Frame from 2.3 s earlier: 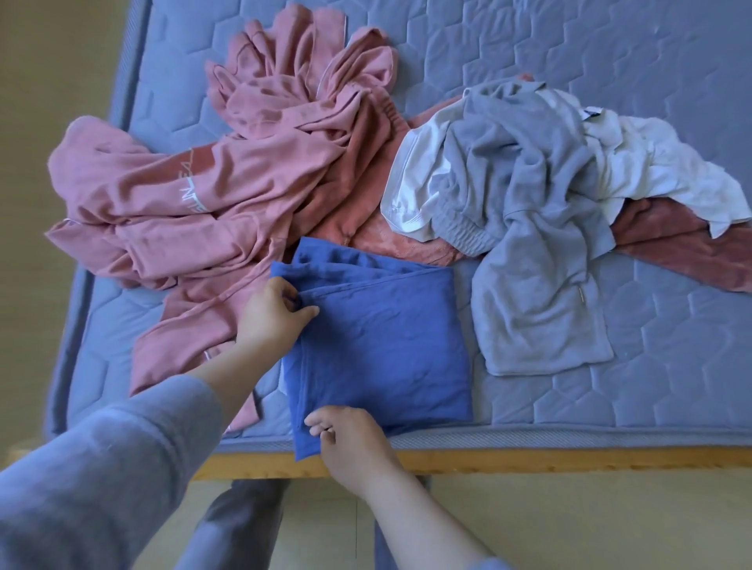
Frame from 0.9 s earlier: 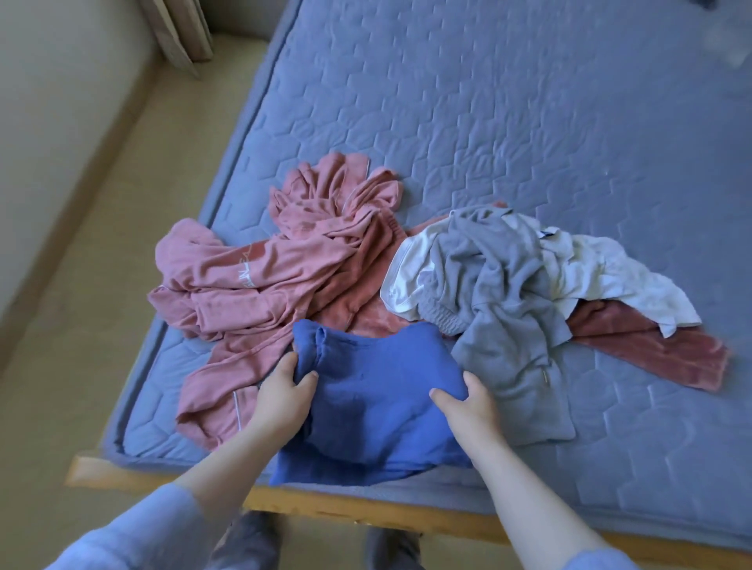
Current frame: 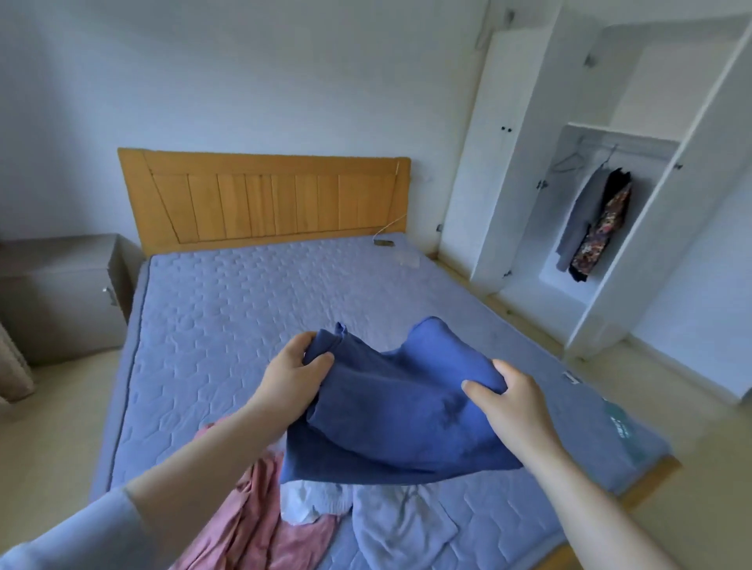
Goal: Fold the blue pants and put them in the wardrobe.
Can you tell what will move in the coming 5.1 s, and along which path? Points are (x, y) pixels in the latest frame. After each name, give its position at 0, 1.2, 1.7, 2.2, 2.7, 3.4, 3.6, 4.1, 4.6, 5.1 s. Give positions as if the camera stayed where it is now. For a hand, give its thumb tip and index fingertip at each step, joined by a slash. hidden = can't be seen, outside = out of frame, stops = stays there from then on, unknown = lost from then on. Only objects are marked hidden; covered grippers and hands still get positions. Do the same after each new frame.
blue pants: (399, 411) outside outside outside outside outside outside outside (700, 174) (624, 158)
left hand: (326, 357)/(335, 348) outside outside outside outside outside outside outside (686, 159)/(688, 153) (610, 143)/(617, 137)
right hand: (467, 383)/(478, 389) outside outside outside outside outside outside outside (712, 154)/(713, 153) (634, 139)/(633, 138)

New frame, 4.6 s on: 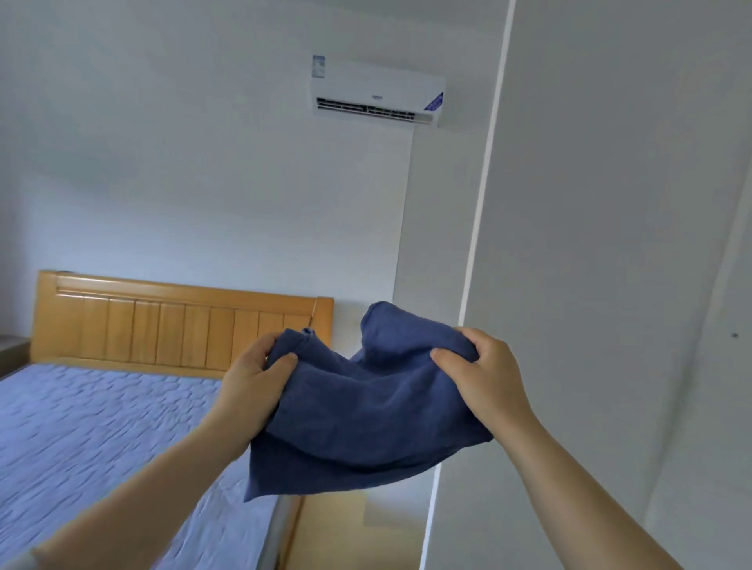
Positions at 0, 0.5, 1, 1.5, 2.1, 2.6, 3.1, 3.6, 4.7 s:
blue pants: (364, 411) (291, 333) (326, 301) (380, 285) (447, 276) (514, 256) (576, 283) (573, 285) (581, 279)
left hand: (291, 355)/(303, 339) (241, 295)/(250, 285) (291, 275)/(297, 268) (353, 261)/(357, 254) (423, 253)/(427, 249) (482, 235)/(488, 231) (543, 260)/(533, 265) (553, 274)/(559, 273) (561, 273)/(566, 278)
right hand: (440, 352)/(439, 351) (340, 292)/(338, 290) (361, 268)/(360, 266) (407, 259)/(405, 258) (470, 250)/(466, 246) (536, 231)/(535, 230) (592, 269)/(618, 260) (575, 275)/(587, 282) (561, 270)/(582, 277)

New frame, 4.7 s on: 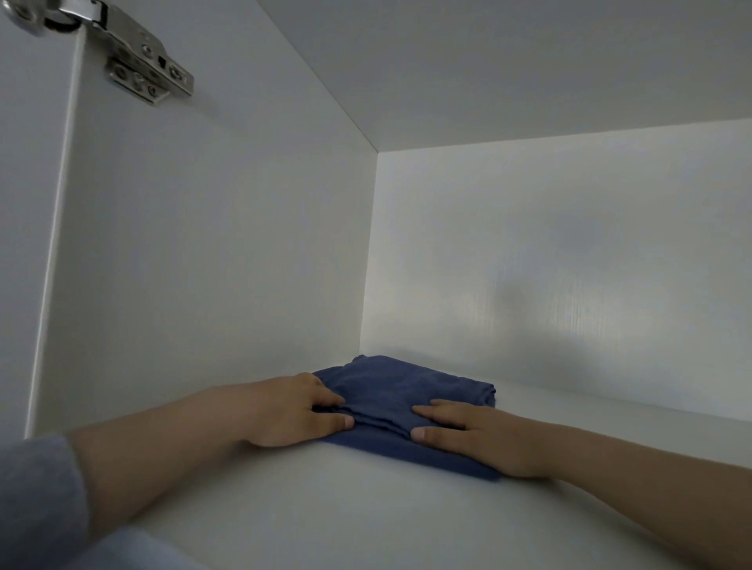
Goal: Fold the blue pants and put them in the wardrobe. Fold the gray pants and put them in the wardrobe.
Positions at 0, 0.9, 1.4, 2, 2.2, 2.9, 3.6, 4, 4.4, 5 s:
blue pants: (394, 411) (390, 383) (389, 383) (379, 376) (379, 376) (379, 376) hidden hidden hidden hidden
left hand: (353, 414)/(350, 414) (357, 388)/(354, 376) (357, 382)/(352, 367) (370, 439)/(366, 416) (382, 466)/(378, 447) unknown
right hand: (414, 438)/(406, 410) (401, 395)/(404, 380) (408, 387)/(408, 381) (436, 426)/(434, 398) (473, 469)/(472, 434) unknown

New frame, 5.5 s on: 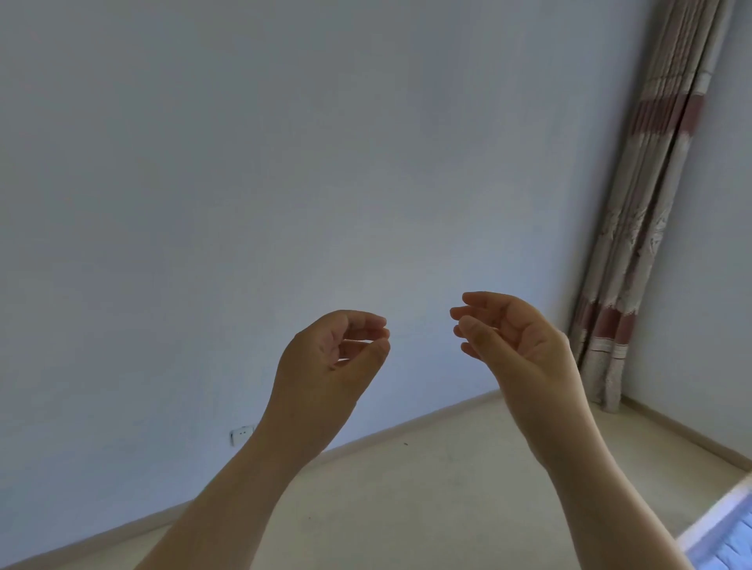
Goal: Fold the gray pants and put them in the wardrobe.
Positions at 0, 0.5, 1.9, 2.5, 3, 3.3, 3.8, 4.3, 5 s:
left hand: (382, 344)/(388, 325) (389, 280)/(393, 269) (599, 277)/(604, 271) (668, 278)/(673, 273) outside outside outside outside outside
right hand: (464, 320)/(464, 299) (443, 269)/(445, 257) (640, 284)/(649, 278) (700, 286)/(709, 282) outside outside outside outside outside

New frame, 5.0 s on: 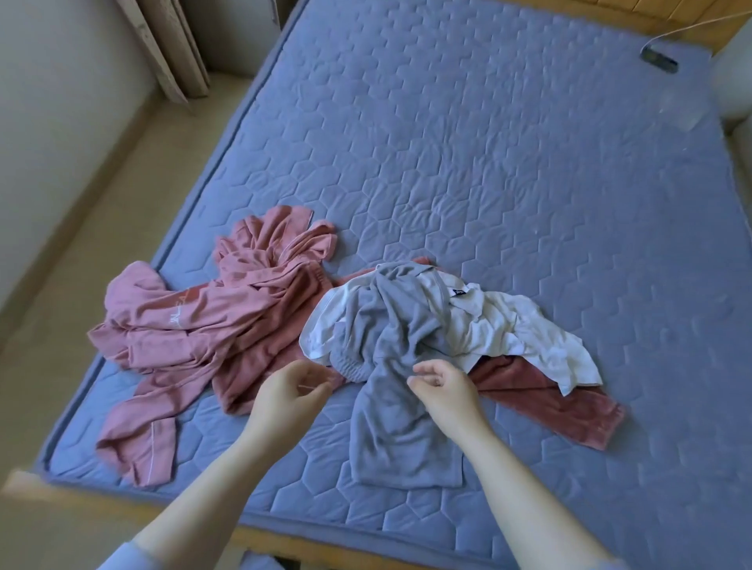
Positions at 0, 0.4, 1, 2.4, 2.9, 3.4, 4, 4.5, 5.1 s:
gray pants: (397, 358) (397, 358) (401, 357) (404, 323) (344, 173) (425, 33) outside hidden outside
left hand: (328, 386)/(334, 381) (307, 377)/(311, 375) (316, 369)/(322, 364) (423, 192)/(408, 220) outside unknown
right hand: (409, 378)/(411, 370) (375, 376)/(385, 372) (390, 364)/(391, 366) (554, 235)/(552, 231) (557, 5)/outside unknown

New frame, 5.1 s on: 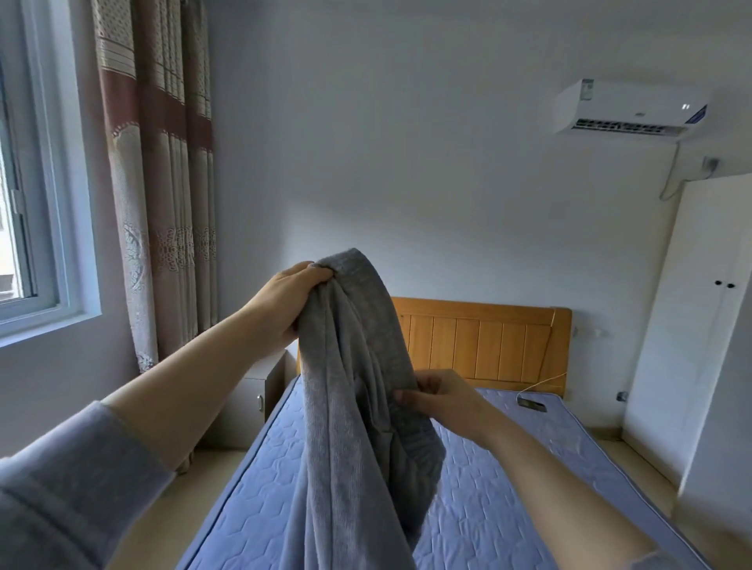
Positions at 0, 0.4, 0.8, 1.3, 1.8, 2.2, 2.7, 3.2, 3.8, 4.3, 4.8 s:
gray pants: (358, 423) (354, 454) (372, 484) (363, 500) (345, 488) (443, 471) (431, 479) (403, 470) (410, 454) (408, 472) (396, 467)
left hand: (333, 273)/(341, 279) (313, 314)/(322, 316) (373, 392)/(377, 355) (360, 329)/(359, 340) (382, 331)/(388, 344) (390, 408)/(378, 388) (395, 392)/(384, 416) (348, 434)/(317, 434) (290, 355)/(266, 364) (303, 349)/(290, 362) (365, 333)/(359, 339)
right hand: (394, 390)/(391, 398) (416, 337)/(412, 355) (401, 322)/(402, 346) (411, 356)/(411, 352) (399, 366)/(399, 378) (425, 315)/(425, 331) (448, 302)/(459, 301) (504, 266)/(515, 300) (535, 306)/(536, 333) (516, 336)/(518, 353) (451, 330)/(442, 328)

